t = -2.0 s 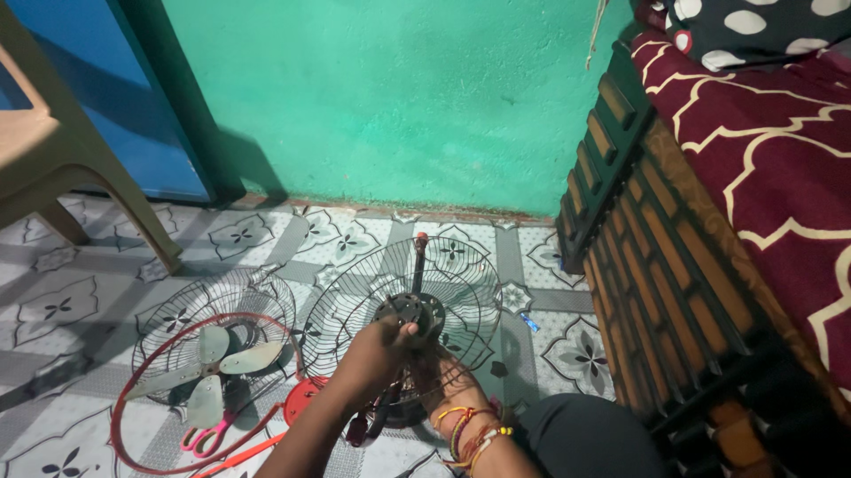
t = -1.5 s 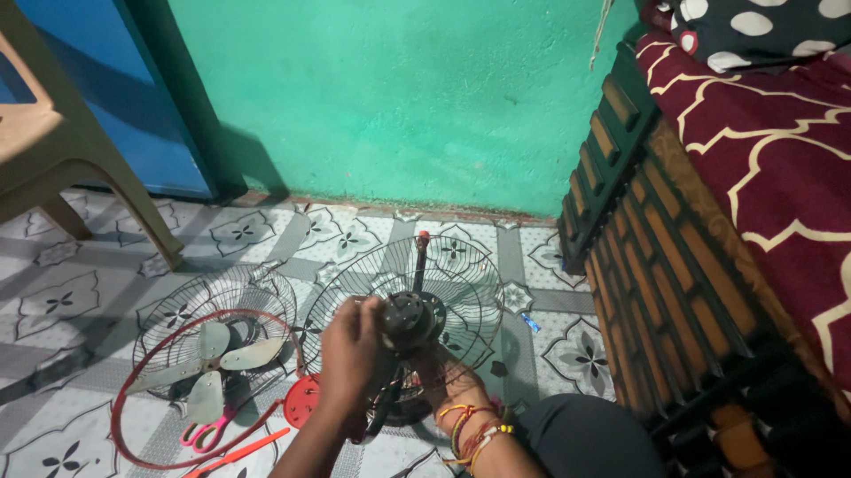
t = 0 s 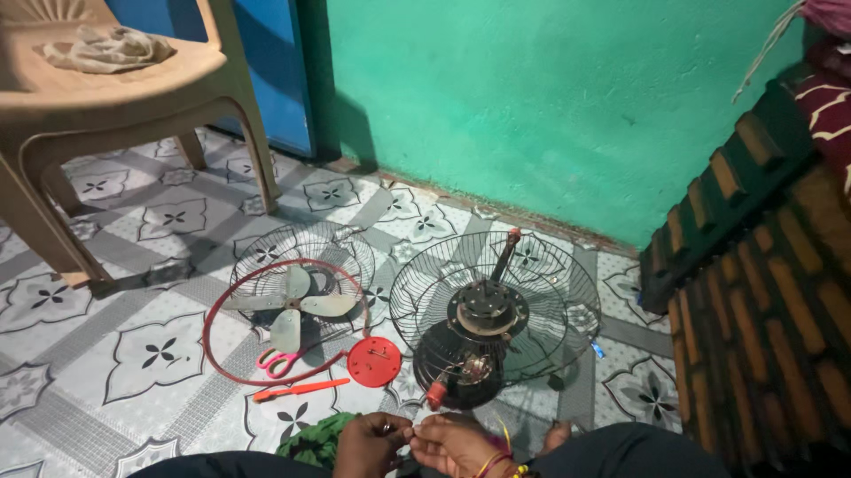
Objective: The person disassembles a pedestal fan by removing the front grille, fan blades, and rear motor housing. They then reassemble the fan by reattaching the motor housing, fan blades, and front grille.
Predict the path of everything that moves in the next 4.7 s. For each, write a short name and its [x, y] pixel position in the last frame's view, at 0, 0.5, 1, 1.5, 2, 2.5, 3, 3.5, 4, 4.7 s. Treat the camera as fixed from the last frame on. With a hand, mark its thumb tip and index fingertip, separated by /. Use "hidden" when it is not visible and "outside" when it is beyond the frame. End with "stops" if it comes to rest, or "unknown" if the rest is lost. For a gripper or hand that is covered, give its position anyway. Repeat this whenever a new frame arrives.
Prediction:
black fan body with motor and rear wire grille: [487, 312] [487, 312] [487, 312] [487, 312] [487, 312] [487, 312] [487, 312] [487, 312] [487, 312] [468, 332]
small metal screw with nut: [414, 429] [414, 426] [414, 426] [418, 424] [415, 425] [415, 425] [418, 424] [374, 385] hidden hidden
left hand: [409, 430]/[408, 428] [412, 426]/[409, 424] [411, 421]/[411, 423] [412, 424]/[415, 422] [411, 427]/[413, 424] [409, 422]/[411, 424] [413, 429]/[415, 421] [386, 394]/[374, 385] [443, 399]/[423, 382] [375, 396]/[377, 376]
right hand: [423, 428]/[425, 428] [426, 428]/[429, 419] [421, 426]/[425, 419] [421, 415]/[412, 427] [420, 421]/[415, 435] [424, 422]/[419, 438] [423, 420]/[419, 434] [439, 422]/[438, 430] [546, 354]/[534, 350] [557, 336]/[523, 327]

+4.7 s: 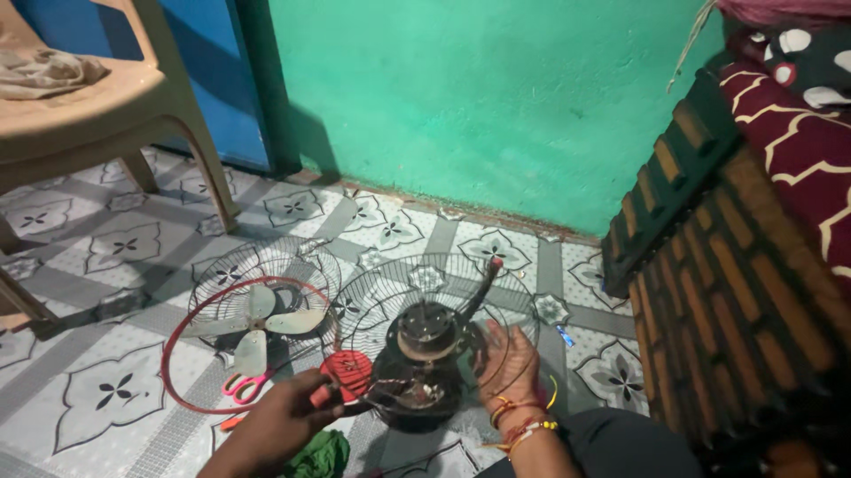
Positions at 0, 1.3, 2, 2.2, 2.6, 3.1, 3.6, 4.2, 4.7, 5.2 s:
black fan body with motor and rear wire grille: [431, 335] [434, 364] [413, 361] [410, 366] [403, 366] [430, 363] [443, 336] [442, 318] [442, 318] [449, 320]
left hand: [340, 411]/[341, 390] [407, 327]/[402, 315] [441, 317]/[419, 324] [445, 311]/[425, 319] [449, 304]/[433, 313] [364, 387]/[309, 381] [351, 339]/[337, 322] [372, 330]/[348, 328] [362, 322]/[346, 308] [478, 316]/[481, 306]
right hand: [518, 328]/[486, 323] [461, 331]/[444, 332] [486, 342]/[451, 330] [498, 340]/[449, 332] [510, 344]/[459, 328] [526, 344]/[485, 323] [554, 317]/[512, 316] [625, 241]/[593, 240] [528, 281]/[494, 291] [520, 298]/[506, 294]

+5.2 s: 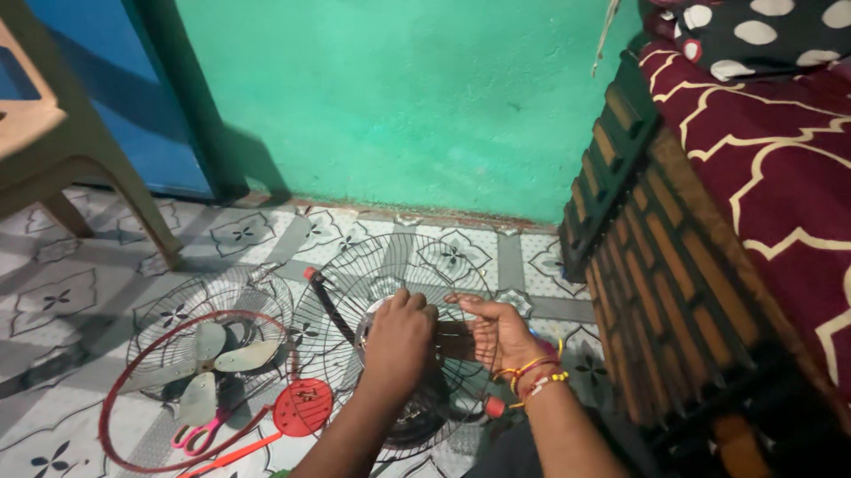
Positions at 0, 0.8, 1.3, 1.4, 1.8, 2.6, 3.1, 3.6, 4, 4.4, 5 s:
left hand: [427, 331]/[429, 320] [430, 340]/[430, 322] [433, 352]/[429, 323] [433, 353]/[430, 321] [433, 353]/[431, 324] [434, 331]/[435, 313] [438, 337]/[435, 323] [440, 336]/[434, 324] [439, 328]/[438, 314] [428, 333]/[428, 319] [430, 328]/[424, 324]

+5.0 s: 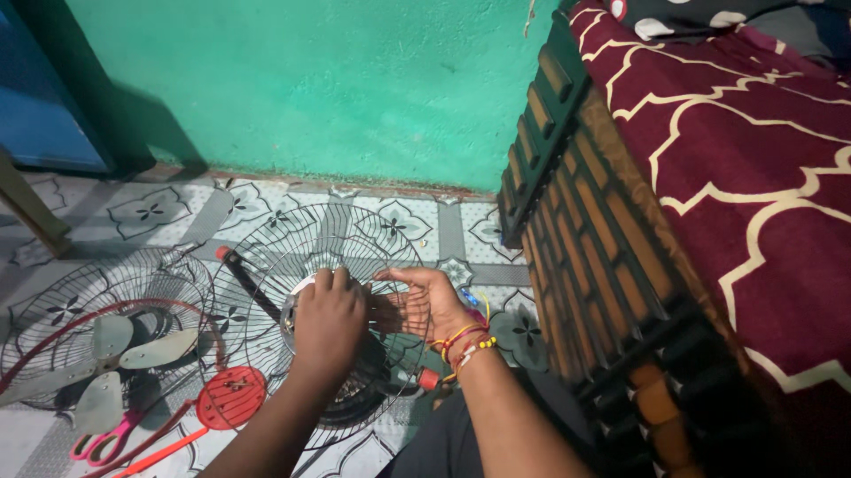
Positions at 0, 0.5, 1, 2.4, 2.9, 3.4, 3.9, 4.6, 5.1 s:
black fan body with motor and rear wire grille: [330, 316] [328, 321] [331, 318] [308, 318] [315, 317] [318, 313] [300, 323] stops
left hand: [356, 304]/[350, 300] [357, 302]/[350, 301] [363, 300]/[359, 294] [360, 349]/[359, 319] [352, 342]/[367, 315] [309, 366]/[309, 347] [206, 397]/[196, 378] [195, 414]/[197, 396] [202, 414]/[200, 399]
right hand: [397, 270]/[375, 279] [400, 272]/[377, 281] [401, 270]/[377, 280] [390, 297]/[372, 302] [380, 305]/[370, 305] [391, 304]/[384, 301] [468, 254]/[460, 253] [217, 384]/[213, 374] [226, 395]/[222, 385]

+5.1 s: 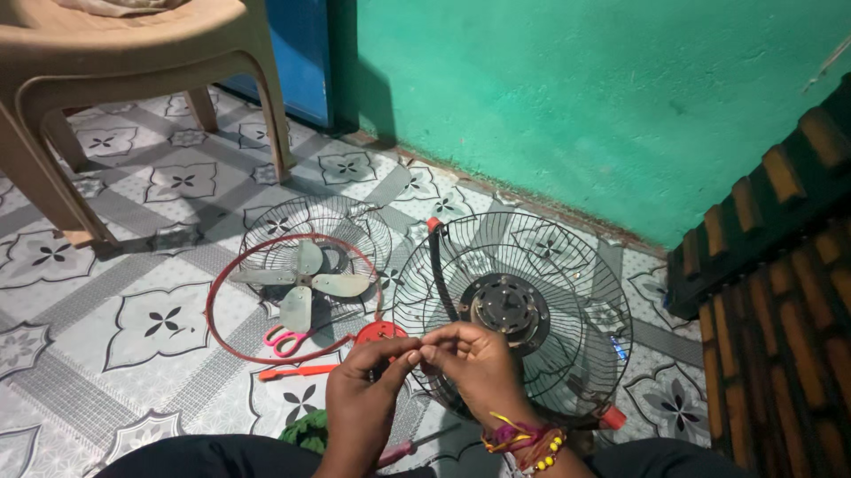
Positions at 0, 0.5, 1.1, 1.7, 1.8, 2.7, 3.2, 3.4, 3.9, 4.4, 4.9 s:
left hand: [415, 360]/[413, 347] [415, 362]/[413, 349] [425, 368]/[424, 353] [420, 364]/[418, 352] [419, 364]/[420, 354] [414, 360]/[415, 357] [414, 365]/[411, 353] [414, 372]/[408, 350] [350, 338]/[347, 341] [355, 357]/[350, 349] [421, 363]/[424, 339]
right hand: [427, 352]/[425, 342] [426, 352]/[422, 338] [431, 343]/[422, 333] [425, 348]/[417, 328] [424, 351]/[416, 329] [424, 351]/[418, 332] [423, 352]/[417, 332] [423, 353]/[417, 333] [432, 356]/[424, 340] [449, 440]/[439, 434] [536, 384]/[512, 366]

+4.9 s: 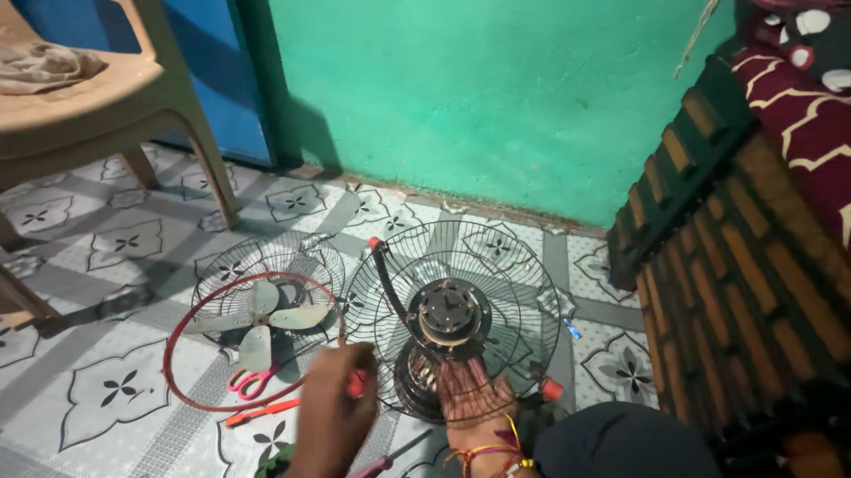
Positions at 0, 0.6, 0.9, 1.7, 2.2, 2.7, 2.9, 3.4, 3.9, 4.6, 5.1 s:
black fan body with motor and rear wire grille: [449, 315] [472, 315] [481, 317] [490, 313] [489, 316] [483, 312] [485, 314] [490, 314] [474, 318] stops
left hand: [370, 374]/[369, 351] [445, 354]/[446, 353] [450, 351]/[447, 345] [475, 355]/[454, 346] [466, 356]/[452, 350] [461, 361]/[453, 348] [463, 358]/[459, 349] [465, 360]/[458, 354] [456, 361]/[450, 354] [450, 356]/[447, 357] [456, 348]/[441, 352]
right hand: [496, 376]/[472, 364] [514, 365]/[481, 344] [516, 363]/[479, 335] [517, 367]/[480, 341] [512, 368]/[469, 342] [512, 368]/[463, 347] [511, 370]/[466, 346] [512, 365]/[465, 341] [504, 368]/[468, 351] [501, 370]/[467, 350] [510, 371]/[481, 348]

